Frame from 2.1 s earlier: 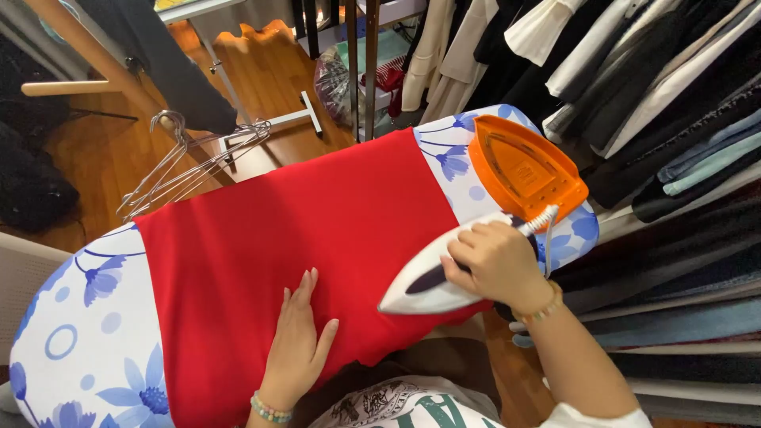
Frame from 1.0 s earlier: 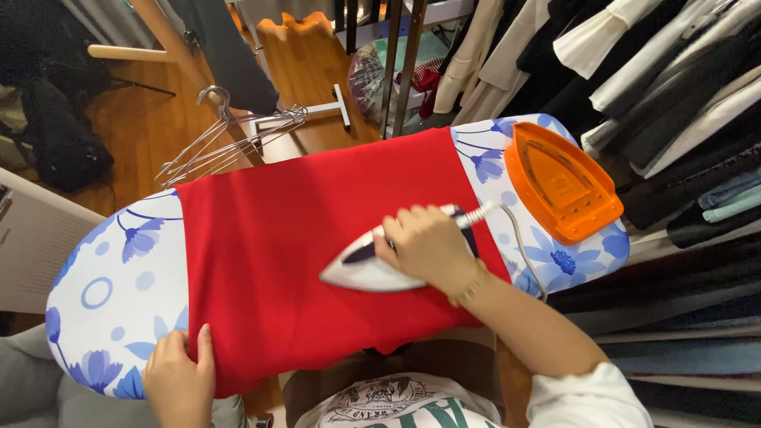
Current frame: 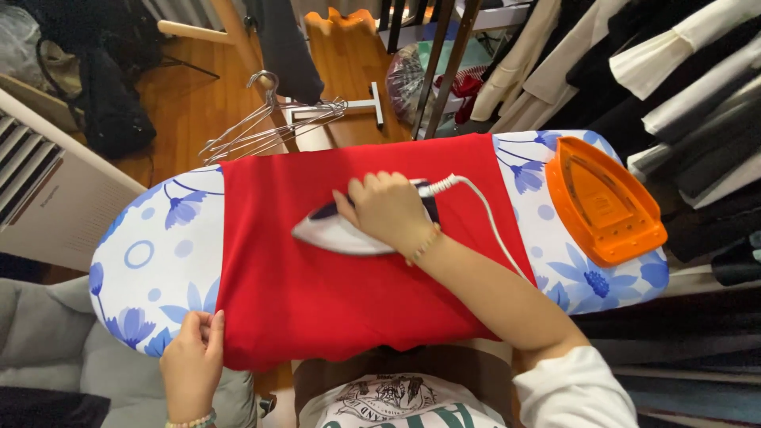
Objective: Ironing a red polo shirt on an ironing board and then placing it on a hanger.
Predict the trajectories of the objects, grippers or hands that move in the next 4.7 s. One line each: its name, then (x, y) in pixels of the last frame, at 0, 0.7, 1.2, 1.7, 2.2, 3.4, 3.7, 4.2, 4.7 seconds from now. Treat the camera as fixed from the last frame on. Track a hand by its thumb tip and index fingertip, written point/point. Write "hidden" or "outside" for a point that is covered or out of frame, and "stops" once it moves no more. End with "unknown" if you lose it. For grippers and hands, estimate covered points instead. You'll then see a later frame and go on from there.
white and purple iron: (363, 224) (328, 217) (291, 204) (285, 177) (303, 279) (351, 329) (404, 245) (436, 315) (474, 280)
red polo shirt: (363, 262) (362, 260) (360, 264) (359, 267) (365, 252) (369, 244) stops
left hand: (220, 316)/(213, 331) (225, 345)/(224, 356) (223, 356)/(233, 366) (222, 357)/(232, 367) (222, 355)/(225, 368) (238, 303)/(232, 281) (288, 281)/(278, 251) (324, 284)/(307, 244) (324, 289)/(306, 249)
right hand: (334, 194)/(363, 200) (301, 186)/(338, 186) (255, 177)/(290, 180) (248, 139)/(279, 147) (265, 270)/(298, 259) (320, 313)/(354, 305) (386, 213)/(415, 225) (434, 287)/(456, 290) (471, 258)/(492, 268)

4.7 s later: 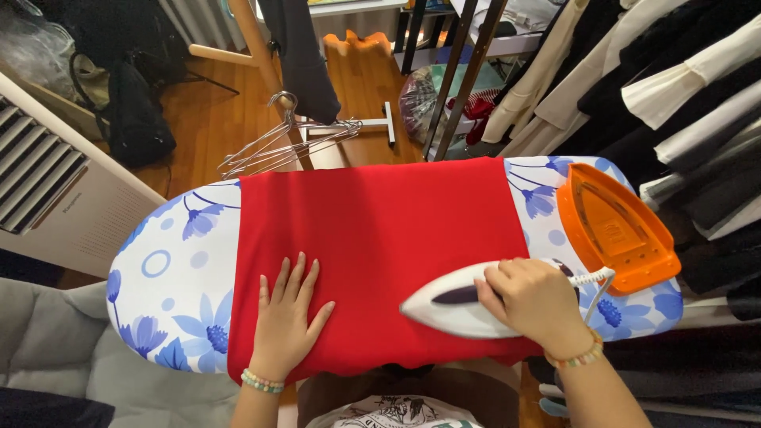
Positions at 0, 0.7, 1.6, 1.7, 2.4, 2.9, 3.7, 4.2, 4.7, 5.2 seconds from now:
white and purple iron: (482, 301) (332, 212) (295, 260) (296, 256) (297, 304) (396, 322) (629, 233) (630, 226) (636, 230) (636, 230)
left hand: (332, 303)/(317, 263) (306, 331)/(292, 293) (238, 358)/(231, 327) (238, 358)/(231, 328) (129, 345)/(146, 317) (259, 293)/(255, 263) (322, 299)/(310, 258) (322, 298)/(310, 257) (242, 265)/(227, 246) (259, 183)/(264, 178)
right hand: (479, 278)/(500, 290) (305, 203)/(335, 180) (257, 260)/(288, 232) (257, 256)/(287, 232) (255, 323)/(283, 291) (380, 335)/(410, 299) (629, 193)/(670, 216) (621, 192)/(666, 205) (496, 226)/(512, 204) (496, 156)/(492, 152)

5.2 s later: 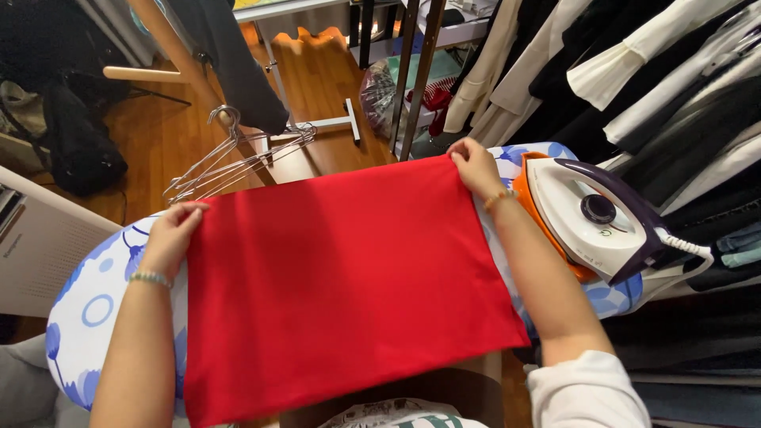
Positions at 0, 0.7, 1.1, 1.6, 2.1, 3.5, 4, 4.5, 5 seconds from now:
left hand: (204, 212)/(210, 205) (206, 329)/(214, 320) (199, 321)/(206, 310) (182, 359)/(176, 366) (188, 363)/(176, 371) (188, 369)/(176, 377) (178, 375)/(173, 387) (184, 387)/(176, 390) (198, 391)/(187, 354)
right hand: (452, 155)/(448, 151) (482, 285)/(473, 277) (485, 258)/(480, 258) (508, 274)/(510, 272) (511, 292)/(513, 291) (494, 269)/(515, 273) (503, 255)/(512, 267) (512, 272)/(518, 274) (507, 280)/(515, 277)

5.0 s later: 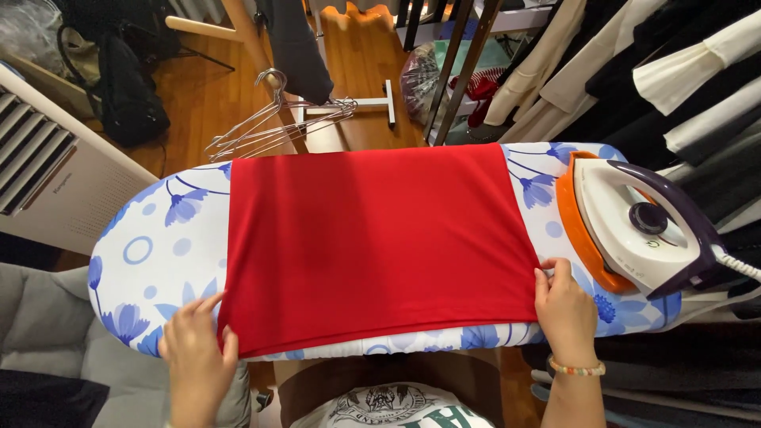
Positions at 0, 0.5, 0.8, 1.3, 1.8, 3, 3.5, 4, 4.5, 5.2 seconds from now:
white and purple iron: (640, 225) (640, 225) (640, 225) (640, 225) (640, 225) (636, 219) (522, 174) (317, 256) (295, 292) (291, 292)
red polo shirt: (377, 247) (377, 248) (375, 247) (377, 245) (377, 246) (369, 248) (361, 248) (356, 246) stops
left hand: (226, 332)/(220, 297) (231, 216)/(222, 232) (237, 230)/(234, 246) (232, 270)/(226, 288) (223, 304)/(217, 324) (223, 329)/(210, 333) (218, 341)/(210, 337) (211, 348)/(202, 346) (209, 349)/(200, 352) (208, 351)/(197, 354)
right hand: (538, 273)/(546, 272) (539, 277)/(546, 276) (540, 277)/(546, 275) (538, 276)/(546, 276) (542, 273)/(552, 289) (642, 200)/(696, 209) (518, 160)/(562, 163) (293, 259)/(328, 227) (274, 304)/(309, 267) (266, 302)/(306, 273)

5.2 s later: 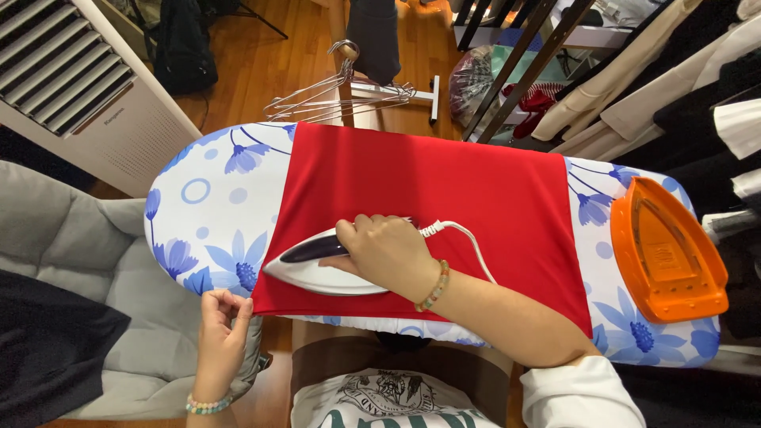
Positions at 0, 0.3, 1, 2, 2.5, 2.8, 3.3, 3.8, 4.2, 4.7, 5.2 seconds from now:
white and purple iron: (339, 262) (340, 265) (363, 278) (406, 312) (472, 199) (472, 170) (463, 279) (464, 263) (438, 256) (436, 231) (375, 197)
left hand: (247, 302)/(236, 302) (247, 304)/(237, 305) (248, 303)/(238, 307) (264, 284)/(258, 274) (336, 287)/(339, 252) (334, 287)/(339, 255) (326, 287)/(323, 256) (328, 321)/(335, 300) (323, 322)/(324, 308) (324, 316)/(329, 300) (321, 314)/(331, 306)
right hand: (319, 265)/(362, 245) (325, 271)/(365, 247) (350, 285)/(381, 253) (389, 336)/(430, 306) (472, 182)/(515, 180) (463, 151)/(502, 148) (458, 288)/(498, 269) (474, 265)/(507, 253) (432, 261)/(464, 235) (439, 226)/(471, 210) (361, 194)/(384, 164)

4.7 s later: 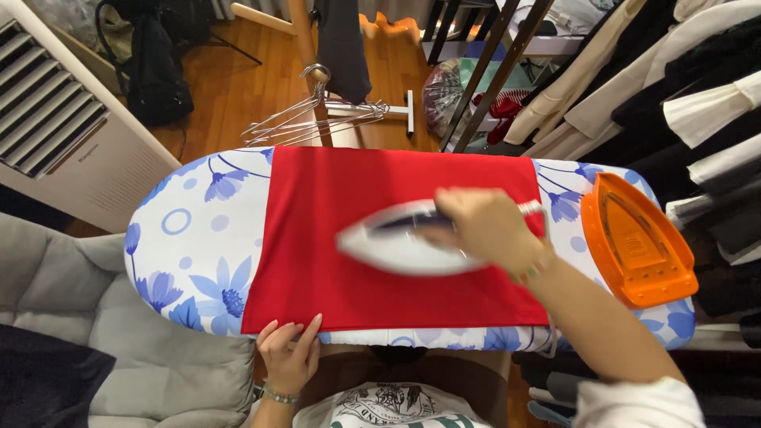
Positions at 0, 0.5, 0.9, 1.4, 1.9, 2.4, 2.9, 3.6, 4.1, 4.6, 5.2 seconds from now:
white and purple iron: (416, 239) (355, 212) (330, 206) (327, 204) (316, 254) (314, 262) (337, 197) (358, 250) (405, 203) (421, 245) (468, 307)
left hand: (314, 334)/(318, 318) (311, 332)/(320, 323) (311, 333)/(321, 323) (313, 337)/(319, 323) (313, 337)/(319, 324) (311, 338)/(317, 324) (311, 337)/(320, 324) (304, 345)/(295, 339) (278, 330)/(280, 306) (270, 327)/(271, 309) (363, 285)/(362, 247)
right hand: (417, 234)/(447, 216) (340, 210)/(361, 179) (315, 202)/(340, 172) (308, 196)/(337, 171) (302, 253)/(332, 222) (297, 262)/(327, 230) (319, 191)/(347, 165) (348, 247)/(365, 213) (399, 195)/(430, 177) (410, 246)/(445, 227) (473, 300)/(498, 284)

